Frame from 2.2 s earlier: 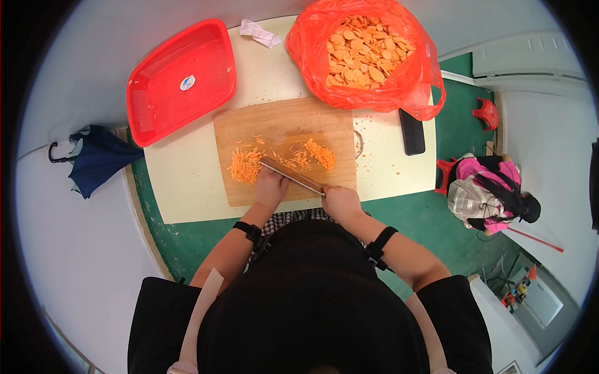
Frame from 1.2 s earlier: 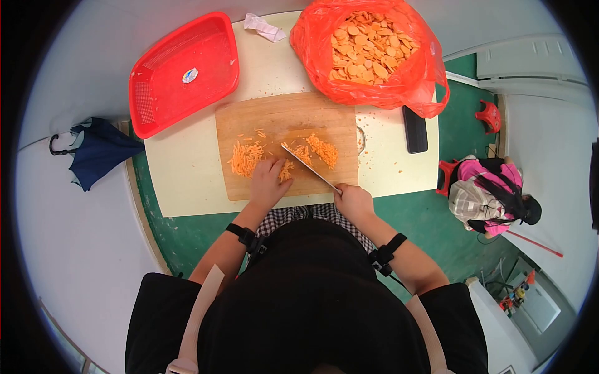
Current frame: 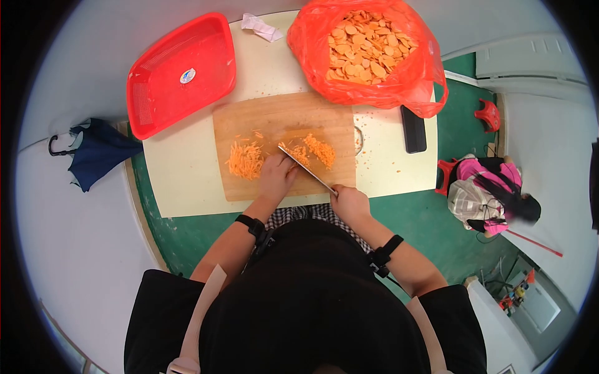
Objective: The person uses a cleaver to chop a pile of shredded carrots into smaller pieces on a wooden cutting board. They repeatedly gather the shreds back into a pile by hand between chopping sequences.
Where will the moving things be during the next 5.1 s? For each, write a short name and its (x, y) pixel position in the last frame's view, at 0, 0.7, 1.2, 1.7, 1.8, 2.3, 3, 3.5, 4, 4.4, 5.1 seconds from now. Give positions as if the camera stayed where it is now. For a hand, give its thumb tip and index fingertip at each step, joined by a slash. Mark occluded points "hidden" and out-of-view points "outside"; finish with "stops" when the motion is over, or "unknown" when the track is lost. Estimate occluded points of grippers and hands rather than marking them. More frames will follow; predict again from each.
steel cleaver: (306, 169) (307, 168) (307, 167) (307, 168) (307, 167) (307, 168) (307, 168) (320, 173) (318, 172) (313, 173) (304, 170)
right hand: (333, 194)/(336, 195) (333, 191)/(336, 194) (333, 191)/(336, 195) (332, 193)/(335, 192) (332, 193)/(335, 192) (332, 192)/(335, 192) (333, 193)/(337, 195) (347, 200)/(350, 199) (342, 198)/(345, 196) (342, 198)/(345, 198) (336, 192)/(340, 194)

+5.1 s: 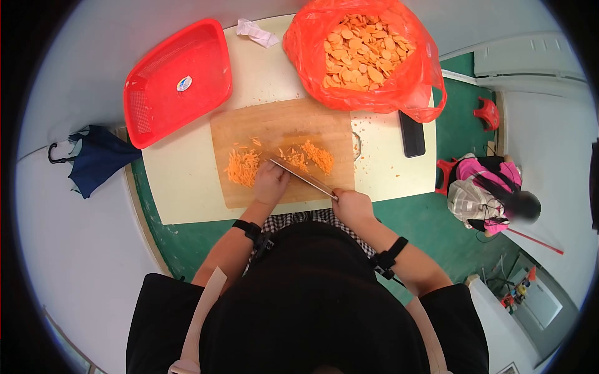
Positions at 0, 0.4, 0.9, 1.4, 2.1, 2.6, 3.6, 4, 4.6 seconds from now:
steel cleaver: (302, 177) (306, 181) (314, 174) (307, 182) (309, 178) (293, 173) (328, 170) (327, 170) (311, 172)
small bunch of shredded carrot: (287, 168) (288, 168) (287, 170) (288, 173) (287, 172) (290, 174) (300, 164) (298, 164) (284, 175)
left hand: (286, 173)/(284, 170) (287, 173)/(285, 170) (286, 174)/(284, 170) (284, 174)/(282, 169) (283, 172)/(281, 169) (286, 177)/(285, 172) (303, 170)/(300, 152) (295, 164)/(297, 154) (286, 144)/(277, 155)
right hand: (335, 199)/(339, 200) (337, 203)/(340, 205) (342, 198)/(344, 199) (336, 203)/(340, 205) (335, 200)/(338, 203) (324, 195)/(329, 197) (347, 199)/(351, 200) (347, 199)/(350, 199) (337, 195)/(340, 196)

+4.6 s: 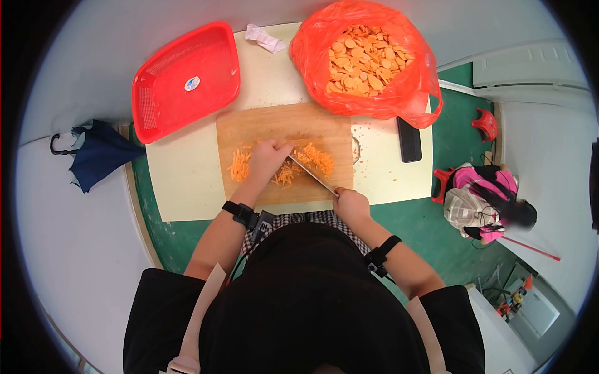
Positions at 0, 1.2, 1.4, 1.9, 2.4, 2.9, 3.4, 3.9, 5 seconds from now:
steel cleaver: (312, 174) (311, 173) (312, 170) (308, 177) (296, 170) (312, 175) (312, 174) (311, 177) (318, 181)
left hand: (289, 145)/(279, 156) (286, 147)/(277, 156) (287, 141)/(281, 153) (292, 179)/(288, 169) (292, 182)/(290, 173) (286, 179)/(283, 165) (288, 179)/(284, 170) (288, 175)/(282, 168) (295, 173)/(291, 167)
right hand: (336, 197)/(339, 198) (335, 196)/(339, 199) (335, 196)/(339, 199) (328, 201)/(334, 203) (323, 194)/(327, 197) (334, 198)/(340, 202) (334, 198)/(338, 200) (334, 200)/(338, 201) (340, 203)/(344, 208)

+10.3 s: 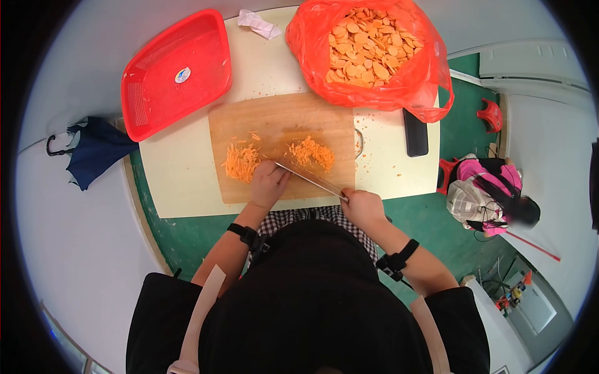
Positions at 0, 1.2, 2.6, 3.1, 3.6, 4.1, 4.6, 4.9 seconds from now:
steel cleaver: (310, 180) (301, 181) (313, 169) (310, 176) (297, 170) (307, 176) (307, 178) (300, 175)
right hand: (344, 200)/(348, 200) (333, 201)/(337, 202) (341, 193)/(345, 196) (341, 200)/(346, 202) (331, 192)/(335, 191) (341, 197)/(344, 197) (341, 202)/(345, 202) (336, 197)/(337, 197)

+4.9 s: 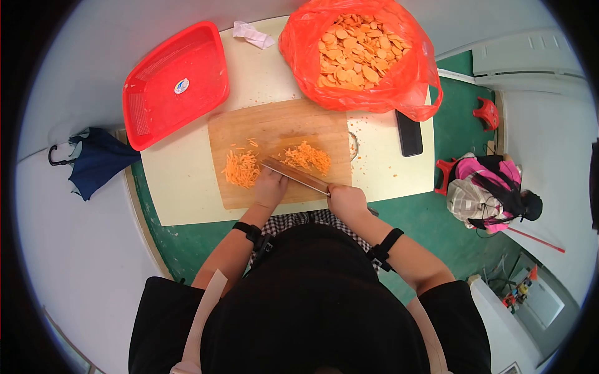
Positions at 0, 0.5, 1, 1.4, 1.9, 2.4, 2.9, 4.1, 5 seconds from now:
steel cleaver: (297, 176) (301, 177) (308, 179) (318, 174) (311, 176) (307, 180) (304, 179) (310, 176) (310, 170)
right hand: (333, 195)/(334, 196) (334, 197)/(338, 198) (343, 198)/(346, 198) (348, 196)/(353, 198) (344, 197)/(348, 199) (341, 200)/(345, 201) (338, 197)/(342, 197) (341, 197)/(345, 200) (338, 192)/(343, 195)

